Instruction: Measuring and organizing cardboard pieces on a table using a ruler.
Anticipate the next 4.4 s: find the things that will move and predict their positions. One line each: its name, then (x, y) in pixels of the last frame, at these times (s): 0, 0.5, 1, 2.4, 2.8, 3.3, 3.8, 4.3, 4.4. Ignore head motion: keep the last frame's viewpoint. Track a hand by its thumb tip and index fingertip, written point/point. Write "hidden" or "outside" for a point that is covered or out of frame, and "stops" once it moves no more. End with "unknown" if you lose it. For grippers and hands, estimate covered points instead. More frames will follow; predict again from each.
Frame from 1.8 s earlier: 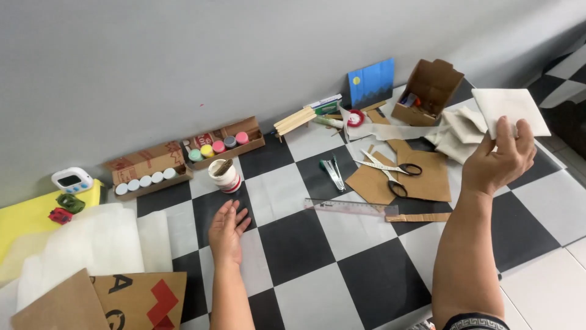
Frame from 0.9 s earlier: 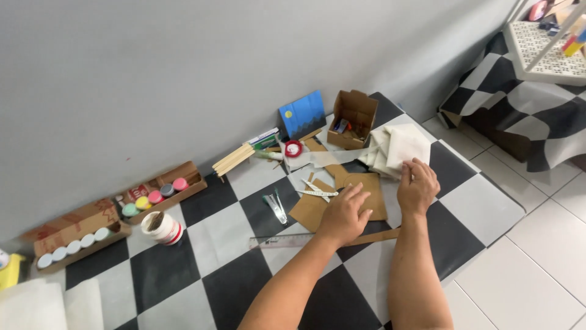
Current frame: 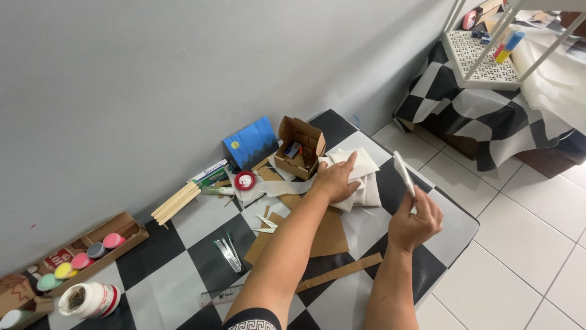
folded white square pad: (404, 174) (354, 198) (337, 260) stops
folded white square pad: (359, 164) (348, 173) stops
plain rectangular cardboard sheet: outside outside outside outside outside outside outside (157, 326) (156, 329)
clear plastic ruler: (224, 295) (224, 295) (224, 295) (224, 295) (224, 295) (224, 295) (224, 295) (244, 309) (245, 305)
left hand: (359, 184)/(355, 155) (327, 238)/(327, 228) outside outside outside outside outside outside outside
right hand: (412, 191)/(412, 188) (353, 206)/(360, 193) (278, 239)/(273, 220) outside outside outside/(192, 304) (236, 272)/(228, 246) (269, 288)/(274, 272) (268, 283)/(273, 273)

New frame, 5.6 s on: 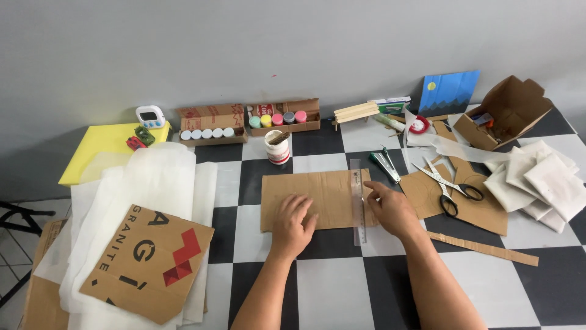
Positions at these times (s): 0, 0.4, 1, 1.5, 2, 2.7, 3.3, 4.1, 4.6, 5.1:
clear plastic ruler: (358, 202) (358, 203) (355, 192) (358, 199) (394, 196) (379, 202) (380, 202) (375, 201) (371, 200) (365, 199)
left hand: (315, 214)/(311, 200) (347, 218)/(341, 199) (358, 216)/(346, 202) (351, 219)/(343, 202) (342, 222)/(342, 208) (348, 225)/(347, 203) (347, 227)/(341, 199) (346, 229)/(338, 203) (346, 230)/(334, 202) (347, 230)/(328, 200)
right hand: (371, 202)/(365, 187) (378, 200)/(378, 192) (370, 200)/(374, 192) (369, 195)/(375, 187) (383, 193)/(372, 179) (383, 212)/(378, 197) (381, 209)/(378, 195) (378, 209)/(376, 201) (373, 207)/(370, 201) (369, 204)/(364, 200)

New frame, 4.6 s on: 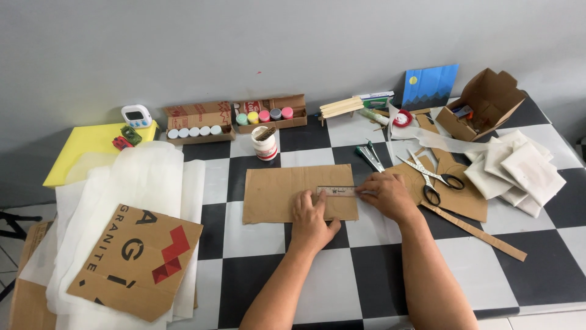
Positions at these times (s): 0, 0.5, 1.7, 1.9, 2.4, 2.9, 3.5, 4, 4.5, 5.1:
left hand: (334, 221)/(322, 194) (335, 221)/(317, 193) (316, 204)/(316, 195) (316, 204)/(316, 196) (316, 205)/(317, 196) (315, 204)/(315, 195) (315, 203)/(316, 193) (316, 204)/(316, 195) (313, 202)/(317, 196) (312, 197)/(295, 185)
right hand: (361, 198)/(358, 193) (356, 195)/(352, 192) (362, 195)/(361, 188) (360, 195)/(361, 191) (357, 196)/(359, 192) (356, 195)/(357, 188) (355, 195)/(356, 188) (350, 193)/(353, 188) (332, 196)/(329, 196) (330, 202)/(327, 201)

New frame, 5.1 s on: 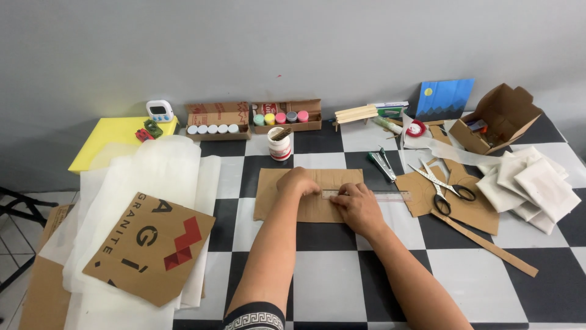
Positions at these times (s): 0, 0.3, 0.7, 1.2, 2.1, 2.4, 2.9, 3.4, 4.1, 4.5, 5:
clear plastic ruler: (366, 195) (366, 194) (378, 189) (364, 196) (379, 196) (379, 196) (379, 196) (379, 196) (379, 196) (379, 196) (363, 191)
cardboard square with drawn circle: (473, 209) (473, 209) (473, 209) (473, 209) (473, 209) (468, 206) (440, 195) (429, 203) (361, 171) (308, 174) (304, 173)
left hand: (320, 196)/(304, 184) (318, 185)/(312, 188) (337, 188)/(342, 177) (333, 205)/(336, 187) (342, 212)/(335, 197) (340, 213)/(334, 197) (338, 213)/(333, 198) (339, 213)/(332, 198) (339, 211)/(325, 189) (298, 192)/(289, 182) (293, 193)/(284, 179)
right hand: (337, 204)/(334, 203) (336, 203)/(334, 202) (335, 205)/(338, 200) (353, 193)/(350, 190) (406, 183)/(424, 166) (419, 185)/(435, 179) (432, 187)/(446, 176) (435, 187)/(455, 178) (390, 173)/(392, 163) (344, 188)/(343, 188) (347, 193)/(346, 189)

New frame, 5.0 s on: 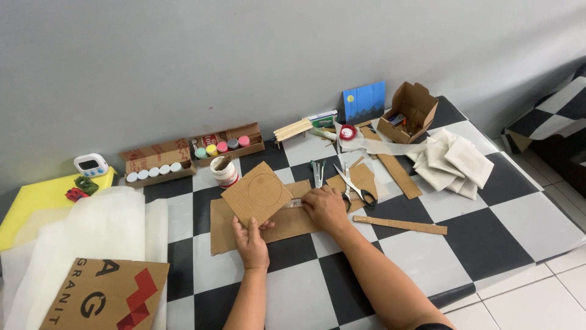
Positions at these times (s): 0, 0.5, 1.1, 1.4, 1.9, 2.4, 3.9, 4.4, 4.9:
plain rectangular cardboard sheet: (263, 222) (263, 222) (267, 217) (252, 219) (301, 190) (300, 152) (150, 264) (192, 215) (192, 215)
clear plastic ruler: (307, 202) (334, 196) (329, 193) stops
cardboard square with drawn circle: (257, 195) (255, 195) (256, 195) (261, 195) (254, 197) (296, 218) (290, 230) stops
white foam sheet stack: (87, 248) (87, 248) (87, 248) (87, 248) (87, 248) (87, 248) (87, 248) (87, 248) (29, 326)
left hand: (250, 217)/(240, 206) (250, 217)/(240, 206) (251, 218)/(240, 207) (260, 221)/(247, 211) (252, 225)/(240, 213) (268, 221)/(268, 211) (158, 264)/(162, 255) outside outside
right hand: (305, 204)/(303, 201) (318, 195)/(316, 189) (302, 199)/(306, 189) (304, 205)/(305, 175) (348, 181)/(348, 167) (353, 172)/(357, 161) (290, 213)/(287, 208) outside outside/(113, 327)

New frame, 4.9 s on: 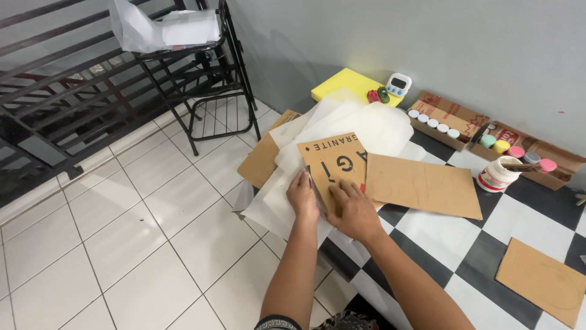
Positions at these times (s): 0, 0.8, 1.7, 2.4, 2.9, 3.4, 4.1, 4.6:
cardboard with printed letters and red logo: (336, 171) (409, 153) hidden hidden hidden hidden hidden hidden
translucent white sheet: (409, 152) (332, 176) (437, 220) (462, 264) (462, 266) (442, 245) (470, 278) (475, 279)
white foam sheet stack: (339, 147) (318, 161) (363, 193) stops
left hand: (308, 171)/(304, 167) (315, 156)/(313, 153) (452, 253)/(444, 241) (512, 326)/(511, 281) (468, 243)/(459, 215) (462, 231)/(444, 202) (490, 268)/(479, 239) (493, 265)/(480, 237)
right hand: (327, 213)/(331, 188) (470, 182)/(465, 174) (486, 225)/(502, 220) (559, 261)/(546, 257) (539, 277)/(545, 265) (517, 266)/(528, 254) (556, 295)/(563, 278) outside

